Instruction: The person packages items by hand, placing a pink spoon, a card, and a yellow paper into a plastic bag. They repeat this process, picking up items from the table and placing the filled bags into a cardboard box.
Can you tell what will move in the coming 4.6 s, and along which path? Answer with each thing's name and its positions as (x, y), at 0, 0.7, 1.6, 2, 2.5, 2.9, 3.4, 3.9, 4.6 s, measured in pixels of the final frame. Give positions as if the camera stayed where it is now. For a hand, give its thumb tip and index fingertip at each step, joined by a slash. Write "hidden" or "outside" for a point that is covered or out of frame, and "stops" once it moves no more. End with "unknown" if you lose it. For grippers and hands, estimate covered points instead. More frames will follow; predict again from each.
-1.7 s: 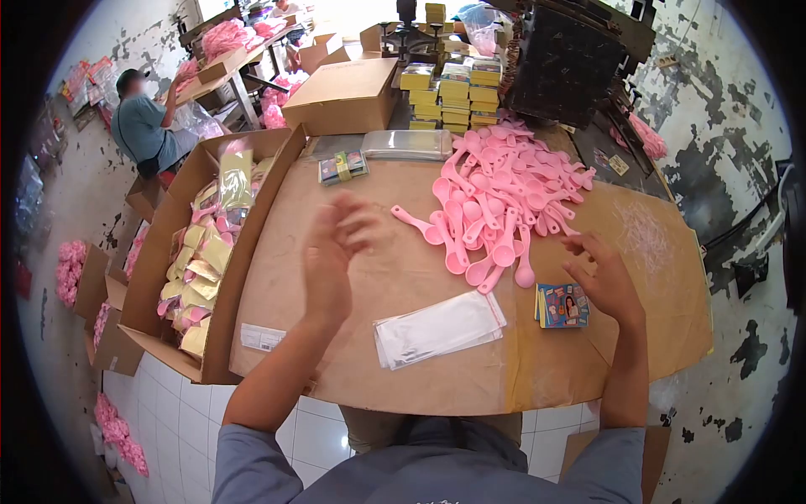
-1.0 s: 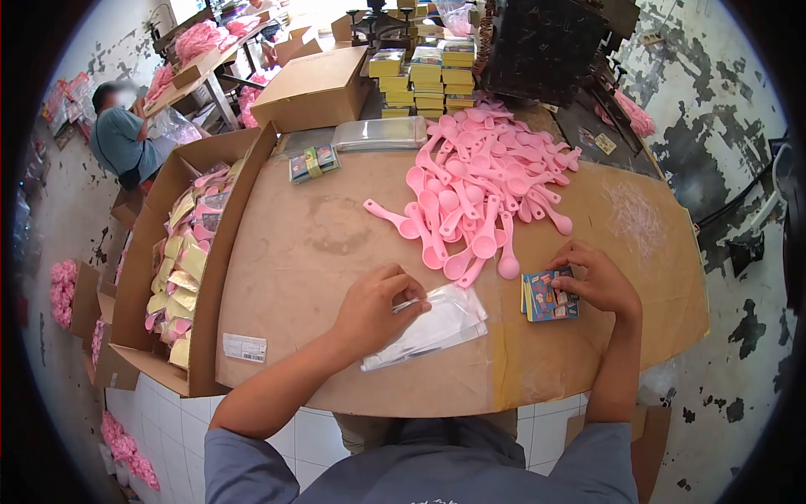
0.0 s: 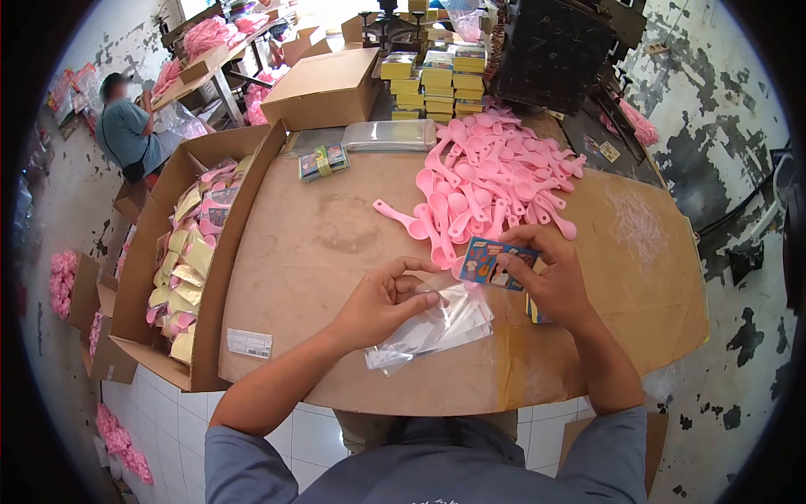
blue picture card with yellow back: (496, 265) (498, 283) (426, 323) (427, 326) (432, 323) (435, 326) (441, 333) (449, 343) (449, 352)
clear plastic bag: (426, 328) (421, 325) (421, 330) (417, 335) (426, 329) (429, 327) (432, 334) (449, 337) (448, 346)
pink plastic spoon: (559, 220) (559, 220) (559, 220) (556, 215) (482, 260) (445, 298) (440, 334) hidden hidden
left hand: (435, 297)/(439, 272) (441, 309)/(444, 304) (438, 306)/(440, 280) (436, 297)/(442, 280) (441, 305)/(450, 281) (439, 297)/(450, 286) (435, 303)/(449, 270) (442, 314)/(457, 285) (440, 319)/(449, 280)
right hand: (502, 262)/(501, 241) (500, 281)/(502, 262) (458, 328)/(452, 301) (548, 219)/(552, 204) (494, 250)/(505, 206) (467, 286)/(470, 247) (471, 317)/(462, 310) (470, 298)/(467, 282) (460, 291)/(462, 271)

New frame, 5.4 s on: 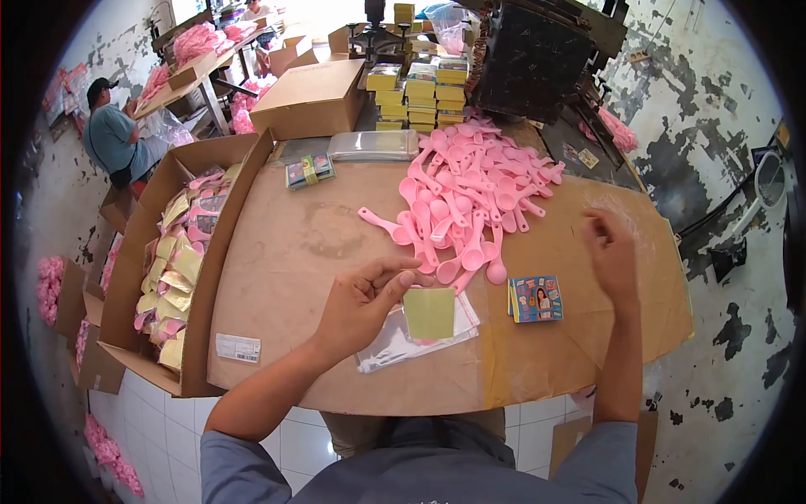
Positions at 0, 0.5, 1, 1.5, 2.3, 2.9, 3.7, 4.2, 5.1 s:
blue picture card with yellow back: (429, 314) (433, 311) (436, 314) (437, 318) (432, 302) (194, 184) hidden hidden hidden
clear plastic bag: (429, 312) (433, 312) (436, 315) (438, 318) (432, 305) (194, 182) hidden hidden hidden
blue picture card with yellow back: (536, 299) (536, 299) (536, 299) (536, 299) (536, 299) (536, 299) (520, 291) (455, 334) (466, 290)
clear plastic bag: (397, 343) (397, 343) (397, 343) (397, 343) (397, 343) (397, 343) (418, 319) (409, 319) (416, 308)
left hand: (409, 278)/(421, 262) (415, 291)/(424, 280) (414, 294)/(425, 282) (403, 293)/(420, 281) (405, 287)/(414, 267) (293, 214)/(305, 194) (418, 307)/(414, 292) (413, 295)/(417, 277) (414, 305)/(412, 255)
right hand: (587, 230)/(586, 212) (449, 291)/(440, 279) (459, 290)/(450, 282) (468, 291)/(456, 287) (451, 308)/(439, 278) (533, 273)/(531, 249) (531, 293)/(530, 280) (460, 335)/(457, 324) (471, 291)/(471, 270)

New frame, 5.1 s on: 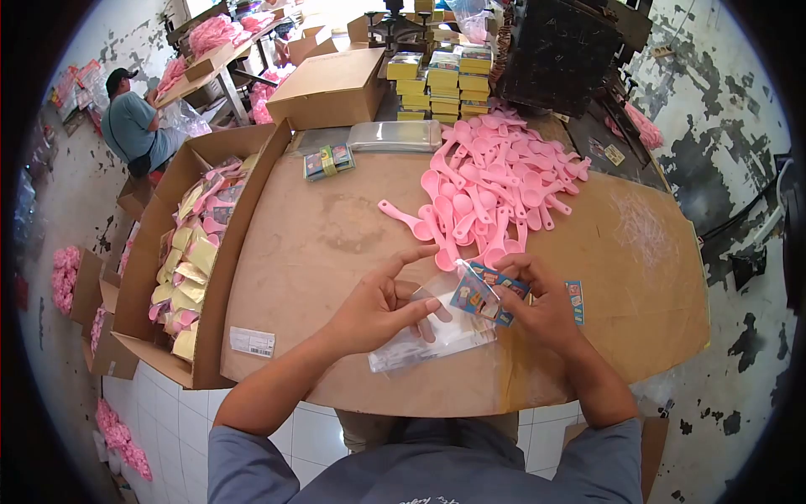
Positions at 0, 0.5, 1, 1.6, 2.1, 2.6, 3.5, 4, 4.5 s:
blue picture card with yellow back: (489, 294) (466, 321) (432, 329) (429, 323) (454, 336) (429, 352) (451, 352) (442, 363) (442, 340)
clear plastic bag: (435, 318) (435, 334) (425, 336) (420, 339) (440, 349) (429, 346) (435, 355) (439, 358) (440, 337)
pink plastic spoon: (499, 238) (499, 238) (499, 238) (491, 259) (496, 267) (422, 348) hidden hidden hidden
left hand: (433, 307)/(433, 253) (446, 324)/(448, 273) (442, 316)/(445, 277) (442, 305)/(448, 275) (466, 296)/(474, 287) (457, 305)/(469, 298) (451, 306)/(464, 277) (456, 322)/(465, 274) (445, 293)/(453, 262)
right hand: (494, 293)/(494, 270) (482, 314)/(470, 288) (475, 325)/(469, 310) (491, 270)/(501, 209) (495, 273)/(522, 217) (484, 302)/(477, 293) (486, 269)/(482, 252) (483, 265)/(481, 247) (665, 250)/(669, 229)

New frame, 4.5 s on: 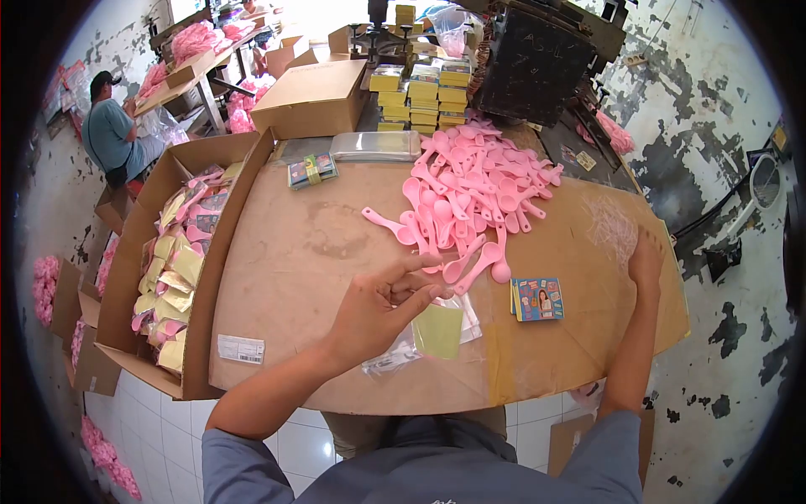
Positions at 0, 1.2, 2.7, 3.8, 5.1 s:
blue picture card with yellow back: (437, 330) (452, 318) (207, 219) stops
clear plastic bag: (437, 325) (452, 318) (207, 219) stops
blue picture card with yellow back: (538, 299) (538, 299) (538, 299) (490, 293) (423, 315)
clear plastic bag: (401, 353) (401, 353) (401, 353) (426, 327) (420, 321)
pink plastic spoon: (479, 267) (479, 267) (479, 267) (479, 267) (467, 283)
left hand: (435, 289)/(440, 261) (433, 297)/(447, 283) (419, 284)/(413, 255) (445, 310)/(437, 266) (429, 292)/(430, 265)
right hand: (638, 247)/(640, 227) (480, 291)/(469, 283) (547, 288)/(542, 266) (493, 287)/(489, 271) (482, 287)/(471, 274)

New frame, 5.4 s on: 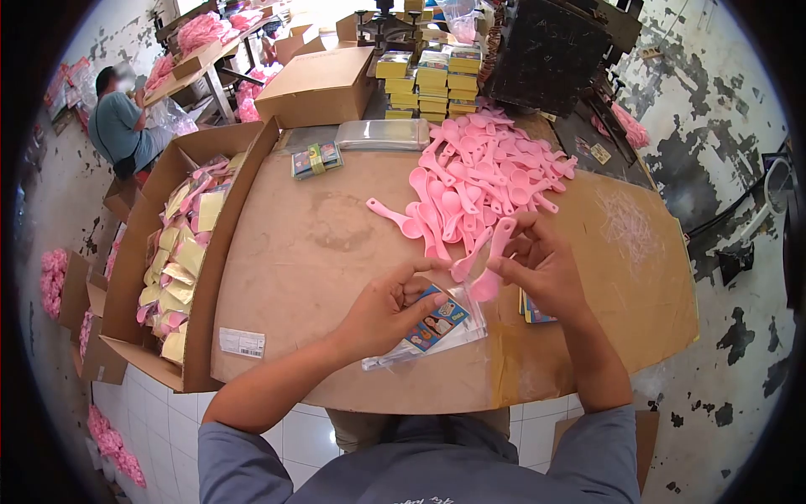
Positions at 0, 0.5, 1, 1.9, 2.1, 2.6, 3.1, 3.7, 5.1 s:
blue picture card with yellow back: (433, 318) (433, 335) (428, 339) (453, 333) (437, 340) (439, 327) (442, 316) (450, 306) (413, 233)
clear plastic bag: (426, 326) (425, 336) (425, 333) (450, 322) (439, 333) (439, 316) (442, 313) (450, 307) (415, 236)
pink plastic spoon: (494, 260) (478, 272) (423, 336) hidden hidden hidden hidden hidden (447, 279)
left hand: (442, 300)/(447, 268) (445, 304)/(455, 285) (440, 295)/(450, 284) (442, 307)/(455, 282) (439, 306)/(444, 268) (430, 290)/(436, 259) (422, 269)/(433, 257) (428, 282)/(437, 271) (388, 246)/(397, 232)
right hand: (492, 264)/(496, 229) (478, 270)/(498, 227) (476, 274)/(467, 257) (467, 285)/(480, 260) (455, 297)/(457, 273) (591, 242)/(588, 246) (571, 246)/(571, 212) (479, 280)/(470, 267) (499, 278)/(493, 255)

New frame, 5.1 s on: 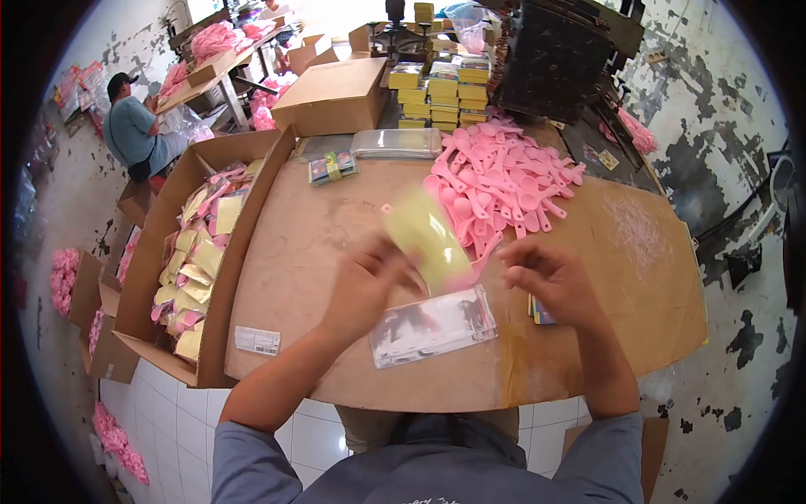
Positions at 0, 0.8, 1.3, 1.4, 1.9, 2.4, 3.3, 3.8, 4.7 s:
blue picture card with yellow back: (426, 237) (232, 212) stops
clear plastic bag: (428, 241) (232, 212) stops
blue picture card with yellow back: (545, 310) (558, 294) (486, 341) (482, 335) (477, 336) (499, 288) (492, 300) (452, 315) (456, 322)
clear plastic bag: (433, 328) (433, 328) (438, 326) (436, 324) (439, 324) (426, 312) (444, 328) (439, 331) (440, 335)
pink plastic spoon: (522, 249) (522, 249) (522, 249) (522, 249) (522, 249) (522, 249) (522, 249) (522, 249) (493, 269)
left hand: (402, 248)/(411, 234) (444, 308)/(441, 294) (442, 302)/(439, 291) (444, 301)/(442, 289) (443, 297)/(439, 290) (434, 273)/(431, 247) (456, 315)/(460, 270) (449, 302)/(450, 267) (461, 308)/(467, 296)
right hand: (507, 278)/(501, 257) (567, 289)/(570, 279) (501, 338)/(496, 328) (494, 332)/(489, 321) (492, 342)/(488, 330) (507, 294)/(504, 278) (489, 302)/(484, 275) (502, 276)/(500, 265) (504, 260)/(515, 223)

